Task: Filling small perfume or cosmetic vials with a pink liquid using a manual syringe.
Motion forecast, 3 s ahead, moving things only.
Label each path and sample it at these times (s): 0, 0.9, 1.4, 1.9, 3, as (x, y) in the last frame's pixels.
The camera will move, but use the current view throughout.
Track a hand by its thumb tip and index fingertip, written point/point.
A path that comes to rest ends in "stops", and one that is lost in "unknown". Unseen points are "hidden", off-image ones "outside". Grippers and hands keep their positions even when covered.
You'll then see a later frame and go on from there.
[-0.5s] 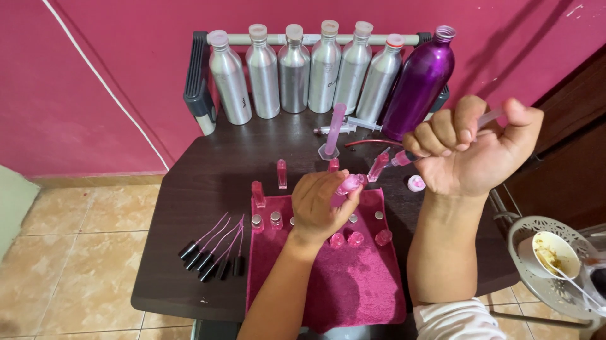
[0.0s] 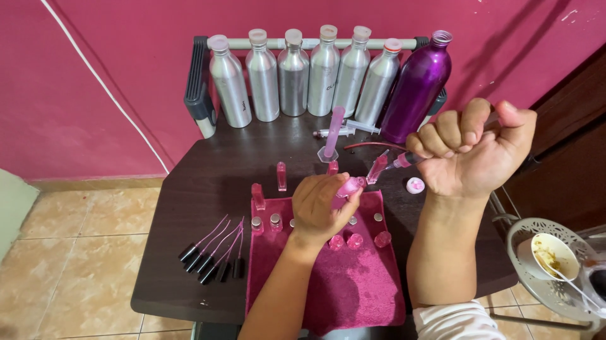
large plastic syringe with needle: (447, 142) (442, 142) (442, 142) (470, 114) (400, 115)
right hand: (503, 107)/(472, 147) (493, 107)/(467, 147) (491, 110)/(464, 148) (520, 91)/(503, 86) (428, 85)/(414, 88)

